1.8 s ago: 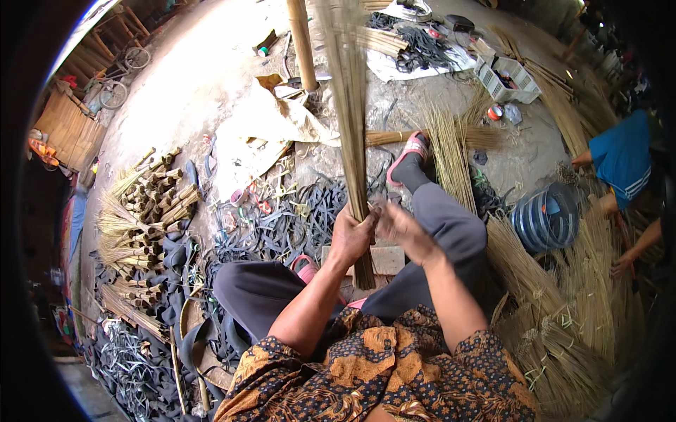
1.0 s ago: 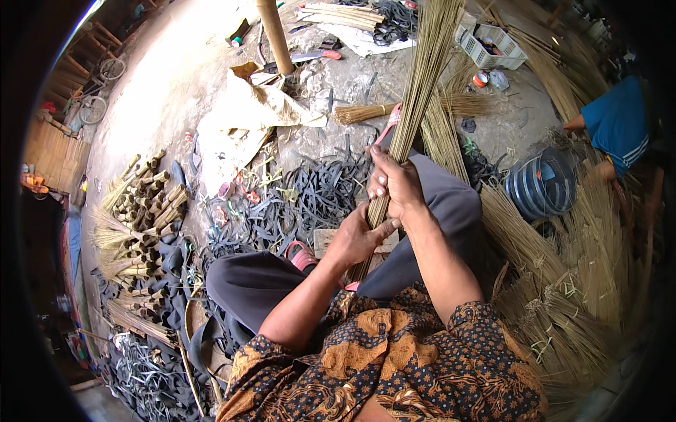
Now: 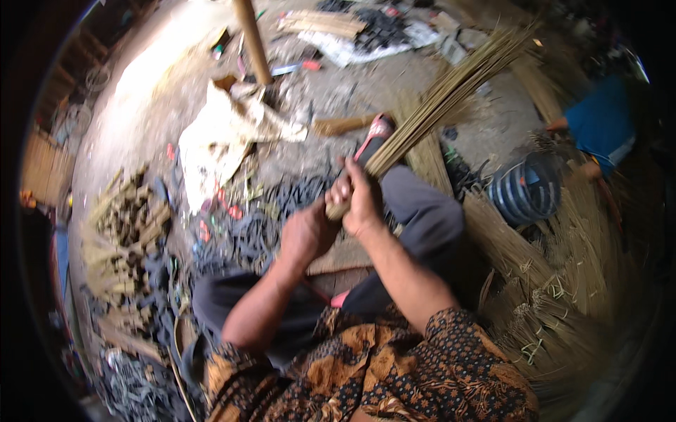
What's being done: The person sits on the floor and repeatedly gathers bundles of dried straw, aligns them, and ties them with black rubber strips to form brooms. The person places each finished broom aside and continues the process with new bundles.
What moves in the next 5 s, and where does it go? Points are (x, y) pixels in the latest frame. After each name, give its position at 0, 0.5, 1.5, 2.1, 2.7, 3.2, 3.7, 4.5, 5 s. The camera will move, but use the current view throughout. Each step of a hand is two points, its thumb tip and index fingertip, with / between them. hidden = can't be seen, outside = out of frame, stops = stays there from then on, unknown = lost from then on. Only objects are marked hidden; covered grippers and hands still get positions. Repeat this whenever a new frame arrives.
bundle of dried straw: (412, 132) (321, 111) (309, 117) (333, 125) (363, 161) (335, 129) (340, 123) (315, 121) (349, 136)
black rubber strip: hidden hidden (330, 181) (285, 179) (327, 211) (292, 198) (277, 197) (290, 201) (308, 221)
left hand: (330, 219)/(321, 208) (273, 189)/(261, 185) (267, 187)/(258, 186) (286, 190)/(266, 161) (318, 245)/(314, 234) (306, 208)/(295, 206) (296, 204)/(290, 195) (289, 201)/(278, 194) (314, 244)/(314, 241)
right hand: (354, 158)/(335, 161) (343, 211)/(346, 215) (327, 189)/(327, 180) (289, 181)/(292, 193) (331, 204)/(328, 203) (304, 196)/(312, 193) (275, 201)/(289, 214) (315, 219)/(316, 226) (309, 215)/(303, 208)

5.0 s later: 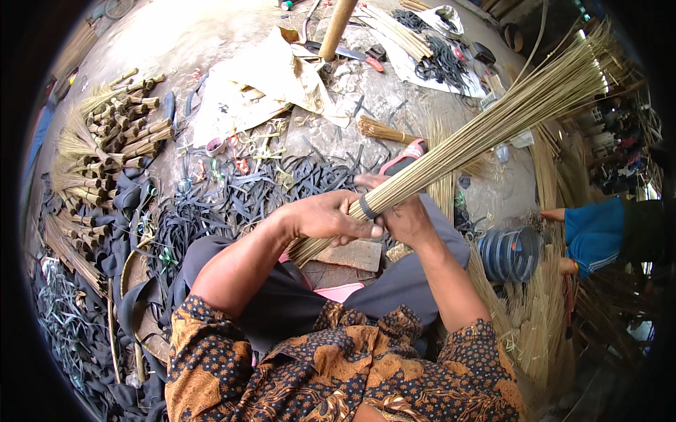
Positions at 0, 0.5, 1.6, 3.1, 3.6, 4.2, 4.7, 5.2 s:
bundle of dried straw: (449, 155) (423, 147) (440, 148) (440, 144) (440, 149) (435, 105) (399, 74) (411, 78)
black rubber strip: (367, 208) hidden (357, 187) (388, 185) (358, 175) (365, 168) (353, 147) (356, 147)
left hand: (378, 233)/(370, 230) (346, 194)/(336, 193) (367, 206)/(354, 196) (388, 201)/(377, 193) (359, 197)/(347, 186) (374, 179)/(360, 179) (365, 152)/(352, 150) (368, 157)/(354, 149)
right hand: (372, 203)/(366, 194) (340, 170)/(342, 179) (385, 193)/(380, 191) (393, 203)/(392, 196) (373, 171)/(360, 155) (380, 180)/(384, 182) (363, 167)/(374, 161) (380, 157)/(385, 149)

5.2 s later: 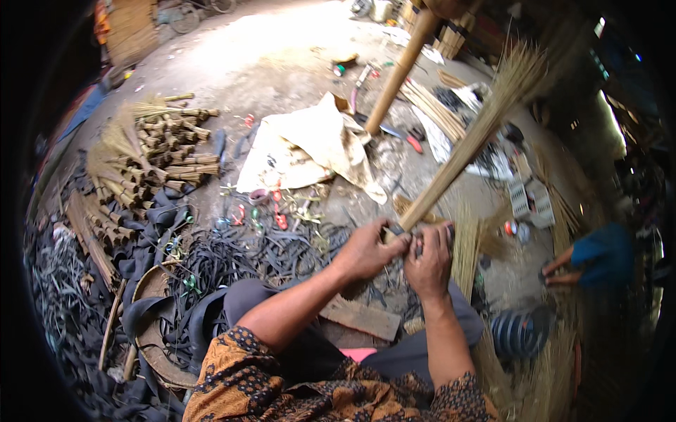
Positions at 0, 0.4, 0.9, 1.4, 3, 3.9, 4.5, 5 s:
bundle of dried straw: (449, 172) (398, 168) (364, 177) (336, 206) hidden hidden hidden hidden
black rubber strip: (396, 229) (390, 254) (381, 286) hidden hidden hidden hidden hidden
bundle of dried straw: (464, 262) (464, 262) (464, 262) (464, 262) (464, 262) (462, 286) (550, 263) (535, 232)
left hand: (405, 240)/(393, 230) (408, 232)/(399, 215) (401, 213)/(389, 229) (364, 271)/(355, 284) (253, 220)/(249, 223) (245, 227)/(240, 231) (400, 228)/(395, 212) (469, 312)/(464, 299)
right hand: (415, 240)/(421, 234) (362, 277)/(369, 267) (370, 316)/(361, 304) (412, 302)/(405, 304) (465, 323)/(475, 330) (441, 317)/(448, 316) (535, 267)/(538, 265) (540, 261)/(532, 228)

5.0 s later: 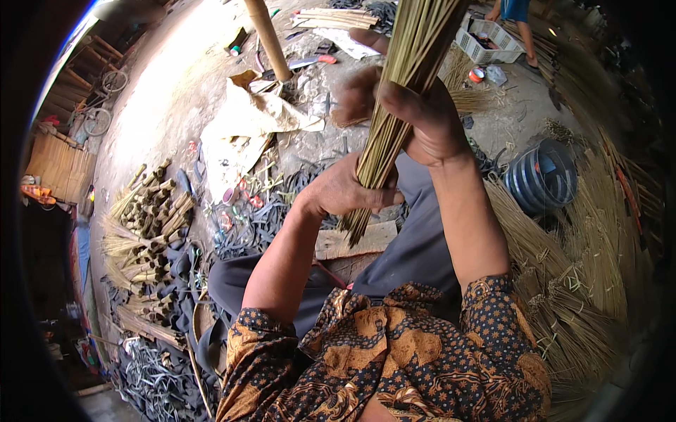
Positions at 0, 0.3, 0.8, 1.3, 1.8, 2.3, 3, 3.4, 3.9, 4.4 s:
bundle of dried straw: (414, 58) (355, 105) (337, 140) (337, 138) (347, 148) (405, 134) (401, 118) (404, 116) (405, 106) (386, 126)
left hand: (399, 193)/(388, 180) (385, 197)/(373, 187) (365, 206)/(364, 199) (378, 210)/(372, 187) (383, 213)/(381, 197) (393, 234)/(387, 228) (395, 218)/(388, 219) (394, 220)/(387, 222) (391, 221)/(384, 221) (383, 222)/(374, 221)
right hand: (374, 88)/(354, 61) (319, 147)/(314, 129) (322, 188)/(321, 174) (330, 184)/(327, 176) (347, 198)/(344, 191) (381, 158)/(374, 145) (368, 156)/(363, 156) (370, 155)/(364, 155) (367, 162)/(364, 167) (360, 160)/(357, 164)

